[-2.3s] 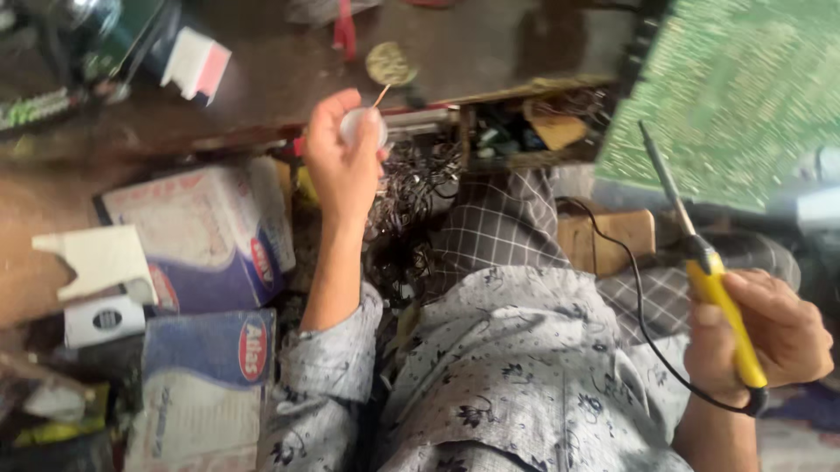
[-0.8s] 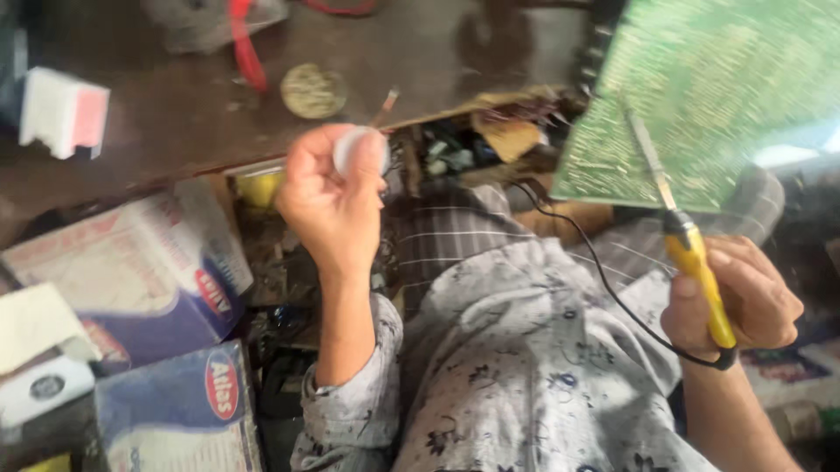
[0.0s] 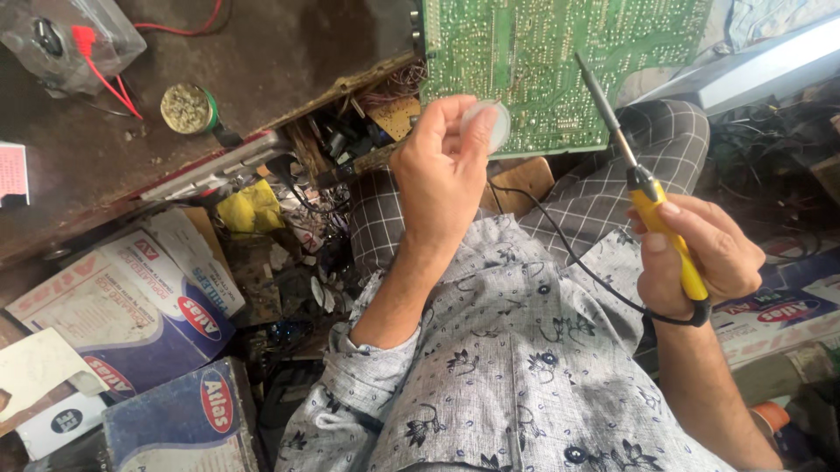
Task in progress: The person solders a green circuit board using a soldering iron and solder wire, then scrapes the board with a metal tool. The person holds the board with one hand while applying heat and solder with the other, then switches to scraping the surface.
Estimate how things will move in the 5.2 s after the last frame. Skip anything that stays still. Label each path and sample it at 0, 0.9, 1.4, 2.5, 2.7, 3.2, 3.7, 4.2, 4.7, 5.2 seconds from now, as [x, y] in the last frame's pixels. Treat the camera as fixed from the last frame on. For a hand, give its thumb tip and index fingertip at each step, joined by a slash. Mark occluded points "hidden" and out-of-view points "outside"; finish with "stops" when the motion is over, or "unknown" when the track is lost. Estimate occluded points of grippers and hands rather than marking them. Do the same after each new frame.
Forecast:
yellow-handled soldering iron: [647, 197] [618, 187] [645, 184] [622, 186] [614, 181] [608, 172] [616, 177] [614, 175] [609, 172] [705, 114]
small white spool of copper wick: [486, 126] [496, 119] [450, 110] [501, 105] [501, 109] [503, 111] [500, 115] [503, 115] [504, 114] [499, 155]
left hand: [488, 114]/[475, 102] [489, 100]/[486, 84] [479, 114]/[455, 73] [519, 120]/[499, 81] [524, 122]/[500, 84] [526, 119]/[498, 86] [524, 123]/[495, 92] [525, 122]/[498, 92] [527, 122]/[500, 92] [534, 142]/[509, 133]
right hand: [656, 229]/[667, 205] [627, 201]/[648, 187] [654, 202]/[674, 187] [630, 193]/[646, 184] [623, 190]/[640, 179] [616, 181]/[634, 168] [625, 190]/[643, 175] [625, 183]/[643, 173] [621, 181]/[639, 169] [670, 170]/[680, 153]

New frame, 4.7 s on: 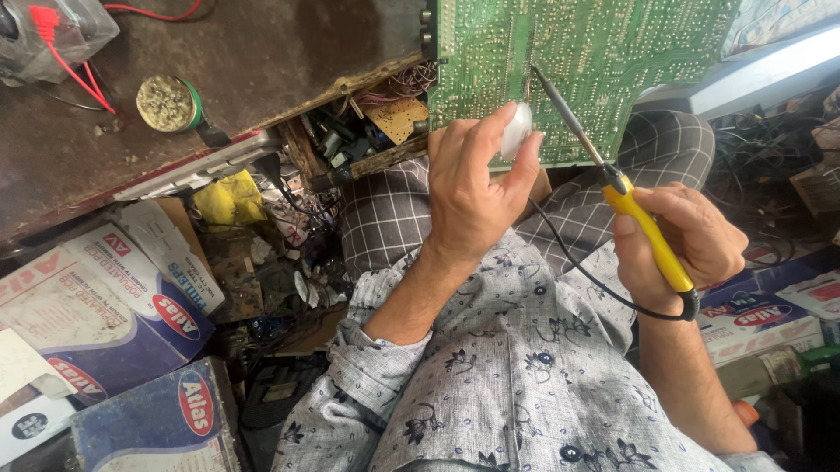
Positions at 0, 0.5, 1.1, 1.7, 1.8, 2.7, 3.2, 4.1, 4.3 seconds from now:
yellow-handled soldering iron: [617, 193] [722, 144] [685, 122] [724, 86] [737, 99] [696, 163] [642, 173] [647, 186] [646, 182]
small white spool of copper wick: [516, 130] [510, 173] [520, 181] [575, 195] [569, 200] [509, 129] stops
left hand: [539, 138]/[514, 108] [548, 163]/[521, 150] [564, 180]/[559, 130] [620, 195]/[606, 163] [612, 193]/[603, 165] [514, 138]/[498, 109] [517, 135]/[501, 105] stops
right hand: [629, 203]/[647, 191] [684, 199]/[692, 180] [585, 179]/[646, 180] [639, 165]/[679, 157] [649, 163]/[689, 165] [704, 213]/[717, 173] [652, 196]/[671, 169] [665, 202]/[683, 180] [665, 202]/[683, 180]

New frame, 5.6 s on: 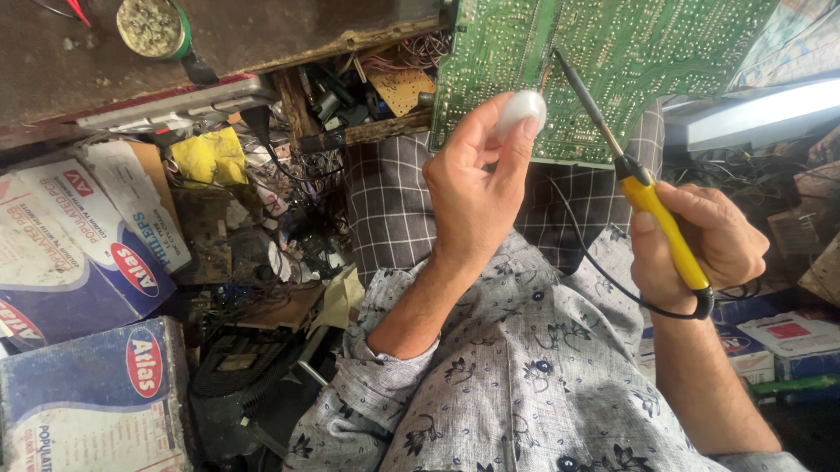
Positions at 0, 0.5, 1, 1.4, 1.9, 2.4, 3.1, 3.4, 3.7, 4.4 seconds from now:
yellow-handled soldering iron: [634, 184] [632, 184] [618, 191] [594, 182] [610, 179] [625, 193] [616, 181] [615, 179] [618, 180] [625, 178]
small white spool of copper wick: [521, 117] [520, 117] [517, 116] [495, 119] [512, 112] [517, 116] stops
left hand: [530, 124]/[516, 93] [529, 126]/[515, 95] [518, 130]/[506, 99] [499, 127]/[490, 101] [516, 124]/[506, 93] [525, 126]/[514, 95] stops
right hand: [646, 203]/[665, 188] [644, 203]/[665, 185] [632, 206]/[639, 192] [607, 203]/[623, 186] [624, 195]/[636, 179] [646, 214]/[651, 201] [634, 202]/[644, 186] [633, 201]/[641, 187] [637, 200]/[644, 188] [648, 201]/[648, 192]

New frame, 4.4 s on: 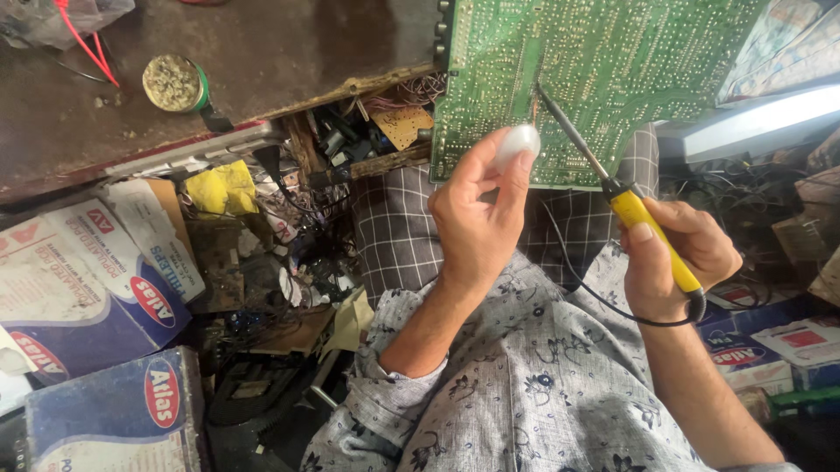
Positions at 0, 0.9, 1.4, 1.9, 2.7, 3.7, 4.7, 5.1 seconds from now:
yellow-handled soldering iron: [622, 201] [621, 196] [621, 191] [611, 193] [622, 233] [660, 207] [629, 204] [625, 199]
small white spool of copper wick: [517, 147] [514, 147] [513, 145] [513, 144] [175, 298] [478, 158] [510, 146] [511, 145]
left hand: [526, 157]/[511, 128] [522, 156]/[508, 126] [523, 153]/[509, 123] [521, 151]/[505, 123] [177, 289]/[167, 277] [479, 167]/[470, 139] [512, 150]/[505, 124] [520, 154]/[504, 126]
right hand: [645, 222]/[645, 213] [648, 214]/[639, 209] [647, 208]/[639, 201] [636, 212]/[628, 206] [652, 251]/[656, 232] [679, 231]/[696, 217] [643, 219]/[662, 200] [649, 218]/[655, 205]

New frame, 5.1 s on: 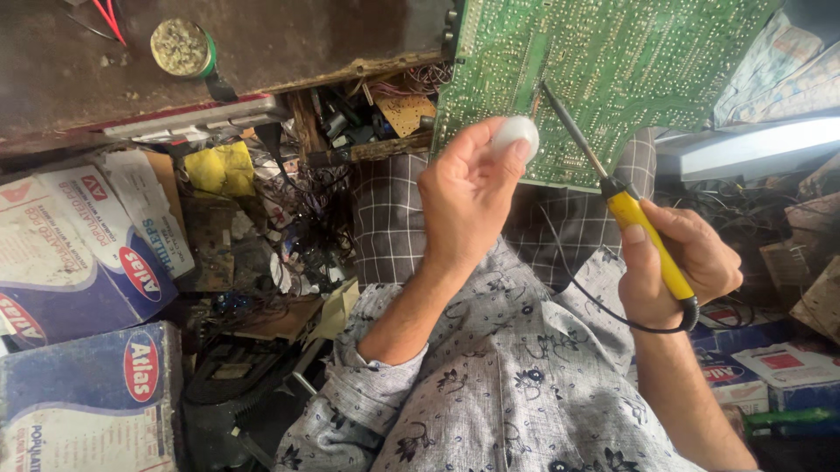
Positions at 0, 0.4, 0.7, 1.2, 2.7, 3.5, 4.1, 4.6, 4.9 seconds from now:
yellow-handled soldering iron: [619, 201] [623, 200] [623, 202] [622, 199] [619, 198] [608, 202] [616, 201] [657, 237] [683, 232]
small white spool of copper wick: [514, 139] [522, 141] [523, 142] [524, 141] [524, 140] [522, 139] [524, 136] [197, 354] [358, 210]
left hand: [522, 147]/[509, 120] [530, 152]/[517, 123] [532, 155]/[516, 125] [533, 154]/[519, 123] [531, 156]/[517, 124] [528, 154]/[517, 121] [531, 148]/[520, 114] [188, 343]/[178, 329] [354, 231]/[339, 196]
right hand: [640, 220]/[647, 208] [648, 223]/[641, 212] [643, 225]/[642, 213] [645, 221]/[643, 212] [640, 221]/[642, 212] [624, 221]/[631, 209] [635, 223]/[640, 213] [679, 259]/[680, 242] [697, 250]/[715, 228]

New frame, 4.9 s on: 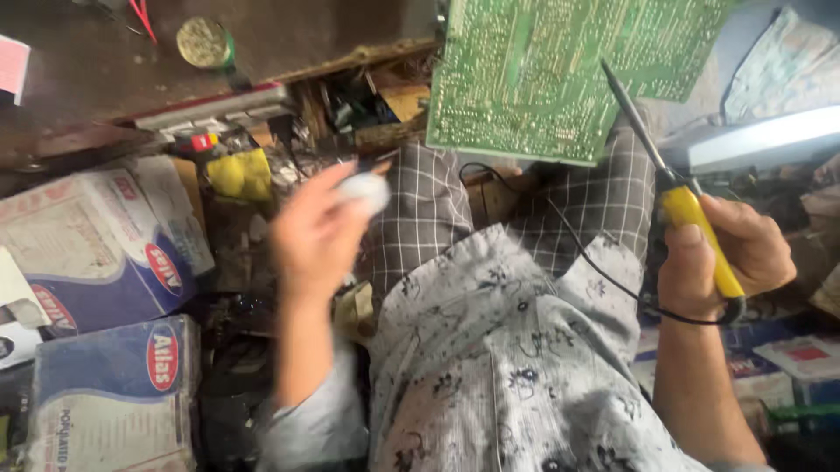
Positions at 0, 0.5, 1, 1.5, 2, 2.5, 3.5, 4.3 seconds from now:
yellow-handled soldering iron: [679, 203] [635, 196] [620, 183] [616, 178] [622, 176] [618, 179] [612, 179] [627, 179]
small white spool of copper wick: [362, 194] [506, 122] [514, 119] [515, 120] [516, 122] [516, 118] stops
left hand: [358, 214]/[344, 182] [507, 135]/[491, 95] [514, 129]/[499, 93] [515, 131]/[500, 94] [516, 133]/[501, 95] [520, 132]/[503, 92] [535, 141]/[499, 84] [541, 139]/[504, 80]
right hand: [693, 219]/[711, 198] [651, 214]/[667, 199] [636, 201]/[651, 186] [635, 192]/[641, 185] [643, 190]/[645, 185] [638, 195]/[634, 193] [630, 195]/[630, 193] [649, 197]/[643, 194]

